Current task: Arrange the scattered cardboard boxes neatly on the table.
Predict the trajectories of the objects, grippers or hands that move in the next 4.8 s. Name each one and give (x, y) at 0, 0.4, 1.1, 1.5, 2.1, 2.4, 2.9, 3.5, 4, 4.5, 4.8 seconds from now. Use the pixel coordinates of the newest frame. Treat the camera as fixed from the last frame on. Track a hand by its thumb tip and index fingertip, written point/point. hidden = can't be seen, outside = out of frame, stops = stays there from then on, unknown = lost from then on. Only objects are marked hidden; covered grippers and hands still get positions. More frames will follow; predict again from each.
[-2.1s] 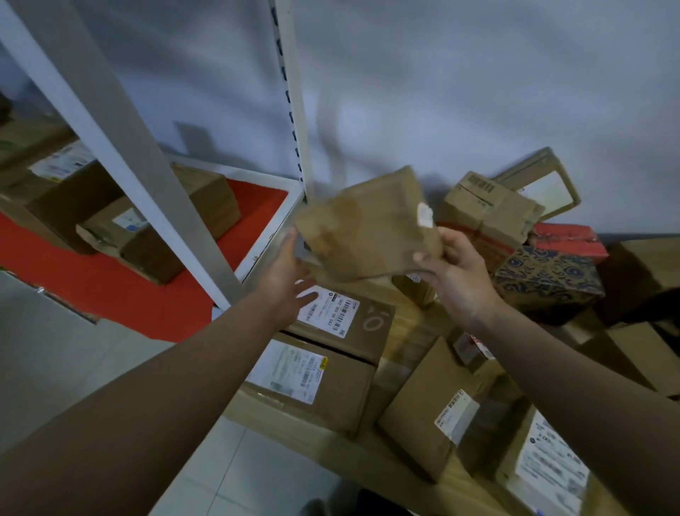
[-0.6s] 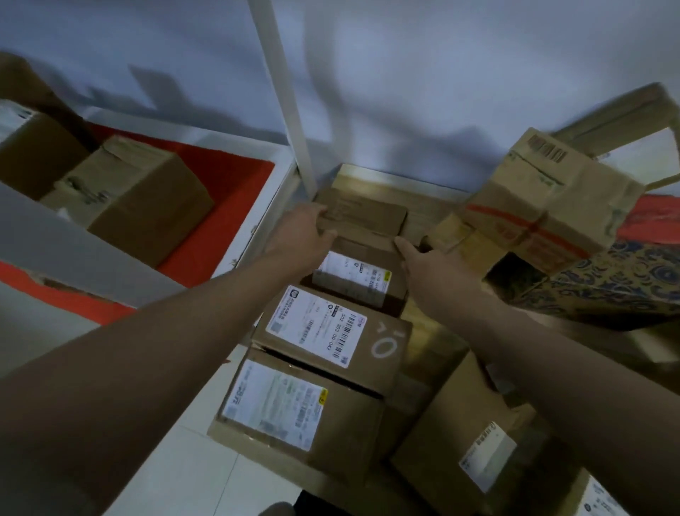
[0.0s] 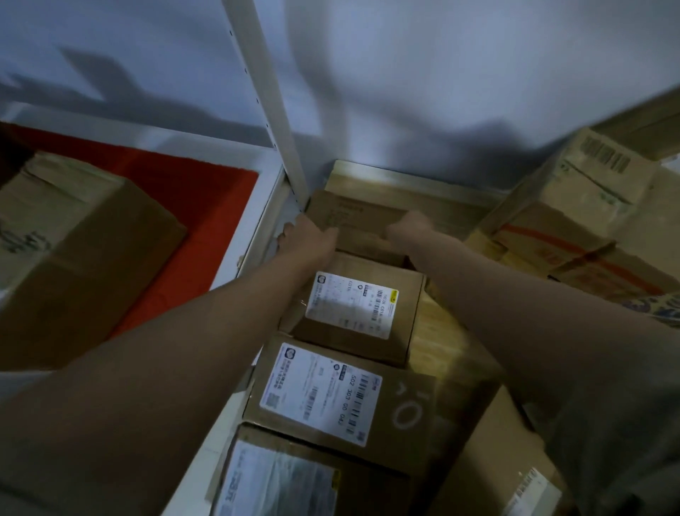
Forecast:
flat brown box with small blue-edged label: (359, 226) (363, 215) (384, 222) (415, 255) stops
brown box with red stripe: (590, 218) (590, 218) (590, 218) (590, 218) (587, 206) (622, 171) (650, 220) outside outside (537, 219) (509, 236)
long brown box with blue-and-white label: (486, 282) (486, 282) (486, 282) (486, 282) (486, 282) (486, 282) (486, 282) (486, 282) (514, 261) (383, 208) (367, 227)
left hand: (338, 225)/(312, 224) (341, 191)/(301, 201) (340, 212)/(329, 211) (470, 261)/(421, 205) (575, 265)/(552, 201) (601, 137)/(574, 139) (650, 121)/(612, 178) (545, 306)/(453, 229) (547, 281)/(485, 229) (340, 230)/(347, 248) (324, 238)/(331, 254)
right hand: (386, 233)/(390, 234) (404, 218)/(410, 212) (407, 221)/(414, 200) (506, 306)/(508, 287) (604, 270)/outside outside outside outside outside (612, 233)/(564, 251) (568, 256)/(567, 266)

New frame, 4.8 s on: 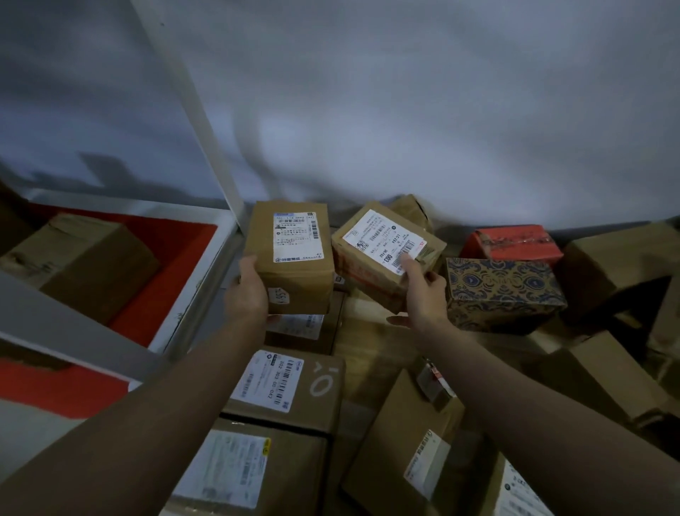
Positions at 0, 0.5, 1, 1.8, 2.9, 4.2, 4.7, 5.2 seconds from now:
brown box with red stripe: (387, 253) (418, 277) (416, 293) (402, 299) stops
long brown box with blue-and-white label: (290, 253) (319, 267) (326, 274) (363, 317) (517, 418) (397, 394) stops
flat brown box with wraparound label: (404, 447) (404, 447) (404, 447) (404, 447) (402, 458) (324, 471) outside outside
small box with blue handwriting: (436, 383) (436, 383) (436, 383) (515, 365) hidden (505, 362) stops
left hand: (251, 252)/(264, 272) (279, 259)/(288, 275) (291, 270)/(292, 280) (326, 352)/(333, 358) outside/(384, 470) outside outside outside
right hand: (400, 252)/(423, 269) (442, 287)/(470, 283) (428, 286)/(464, 288) (476, 437)/(479, 393) (583, 505)/(554, 465) (477, 469)/(476, 444) outside outside

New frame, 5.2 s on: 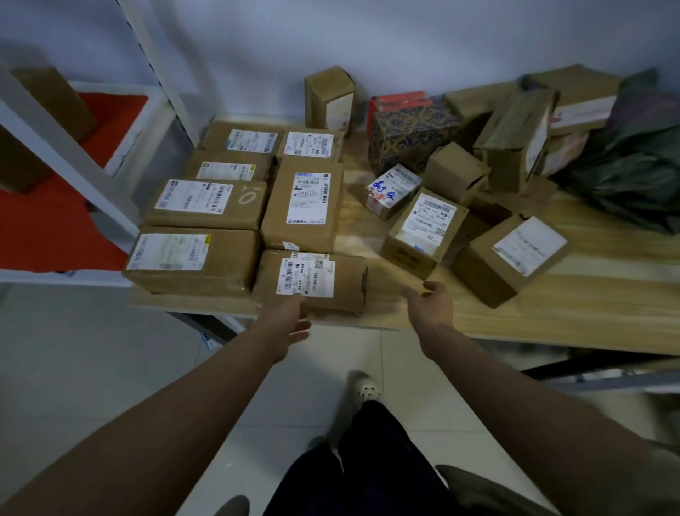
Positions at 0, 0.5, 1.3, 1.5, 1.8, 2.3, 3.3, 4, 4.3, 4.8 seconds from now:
brown box with 019 label and blue tab: (424, 231) (424, 231) (383, 233) (387, 233) (381, 232) stops
small box with blue handwriting: (392, 189) (392, 189) (392, 189) (392, 189) (393, 184) (381, 204) (376, 198) stops
brown box with pale faded label: (330, 100) (330, 100) (330, 100) (330, 100) (330, 100) (330, 100) (330, 100) (334, 83) (322, 90) (318, 100)
left hand: (306, 296)/(307, 296) (414, 228)/(388, 219) (377, 241)/(376, 254) (368, 233)/(366, 236) (354, 199)/(357, 201) (341, 156)/(341, 159) (333, 112)/(298, 79) (309, 70)/(303, 81) (291, 84)/(294, 101) (319, 98)/(301, 90)
right hand: (400, 285)/(420, 286) (429, 246)/(439, 260) (412, 197)/(413, 208) (405, 206)/(426, 203) (399, 193)/(406, 171) (392, 195)/(369, 167) (373, 124)/(375, 101) (351, 76)/(374, 82) (337, 80)/(342, 94) (374, 152)/(376, 101)

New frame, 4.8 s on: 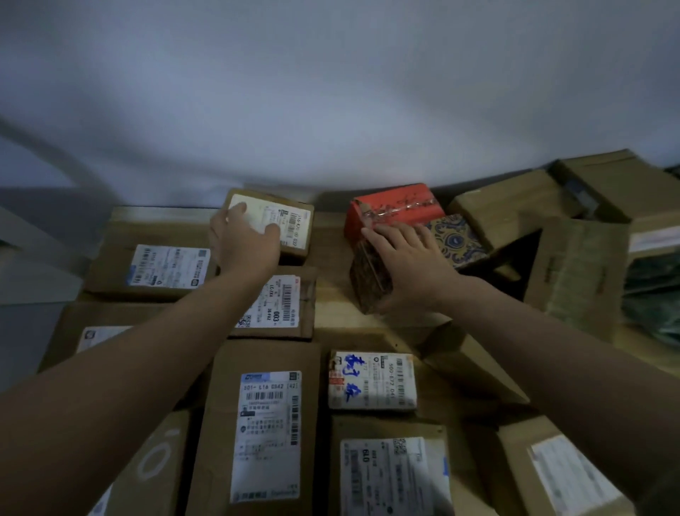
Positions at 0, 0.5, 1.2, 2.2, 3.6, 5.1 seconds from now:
blue floral patterned box: (423, 259) (396, 253) (394, 296) (378, 299) (371, 295) (371, 295)
small red box: (393, 209) (393, 209) (393, 209) (393, 209) (357, 210) (372, 204)
left hand: (272, 222)/(241, 203) (390, 286)/(360, 200) (319, 347)/(350, 288) (354, 306)/(344, 266) (336, 293)/(329, 261) (336, 287)/(326, 267)
right hand: (365, 309)/(362, 223) (401, 268)/(396, 180) (502, 241)/(439, 267) (417, 299)/(419, 295) (364, 241)/(385, 174) (420, 224)/(409, 218)

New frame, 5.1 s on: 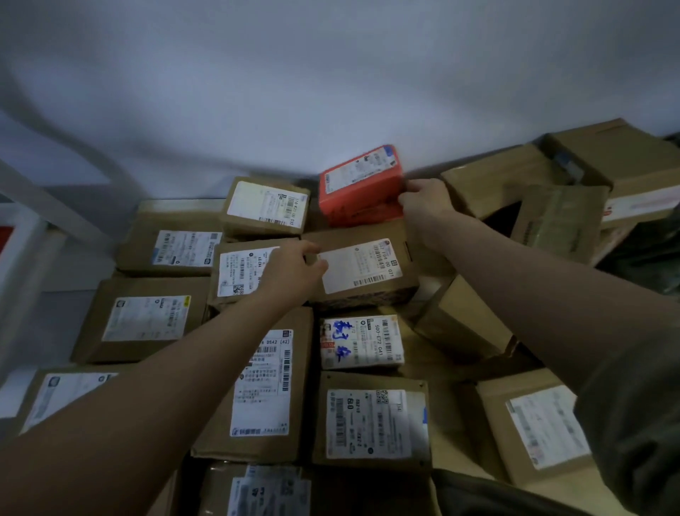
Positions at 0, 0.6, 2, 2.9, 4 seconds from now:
small red box: (361, 184) (376, 200) stops
small taped brown box: (467, 317) (467, 317) (496, 358) (438, 384) (491, 378)
brown box with large white label and torn corner: (537, 426) (537, 426) (537, 426) (548, 433) (511, 496)
left hand: (324, 255)/(317, 240) (422, 303)/(390, 259) (488, 455)/(588, 422) (517, 479)/(378, 394) (535, 506)/(508, 429)
right hand: (404, 198)/(395, 194) (470, 230)/(454, 211) (617, 378)/(509, 365) (549, 507)/(562, 416) outside/(585, 462)

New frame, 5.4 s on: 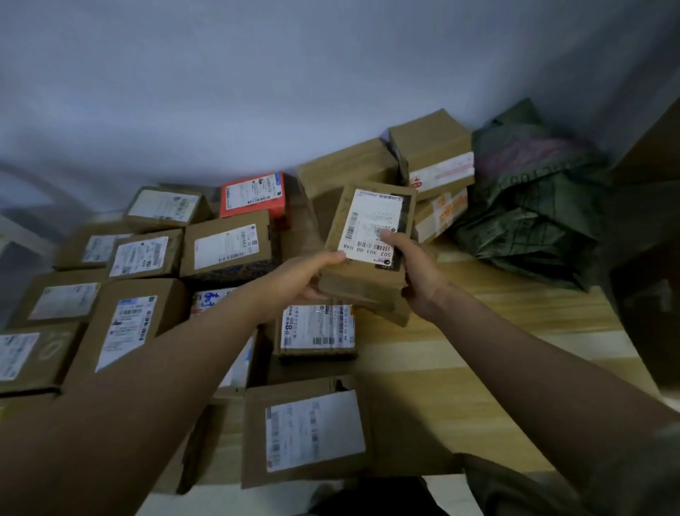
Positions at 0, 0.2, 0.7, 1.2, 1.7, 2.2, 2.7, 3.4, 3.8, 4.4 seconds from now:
long brown box with black-edged label: (369, 239) (407, 291) (426, 396) stops
flat square box with red-printed tape: (388, 309) (388, 309) (388, 309) (389, 269) (382, 265) (355, 220) (318, 240) (424, 275) (424, 301) (424, 301)
left hand: (346, 253)/(345, 261) (330, 269)/(329, 284) (333, 307)/(335, 308) (358, 257)/(336, 250) (358, 237)/(359, 247) (274, 195)/(308, 246) (281, 253)/(284, 247) (344, 269)/(336, 272) (332, 243)/(324, 250) (367, 205)/(364, 210)
right hand: (374, 235)/(378, 236) (418, 292)/(408, 288) (443, 363)/(447, 353) (407, 271)/(423, 280) (398, 262)/(403, 272) (374, 238)/(397, 203) (382, 258)/(403, 213) (464, 279)/(475, 274) (413, 224)/(451, 204) (403, 167)/(460, 123)

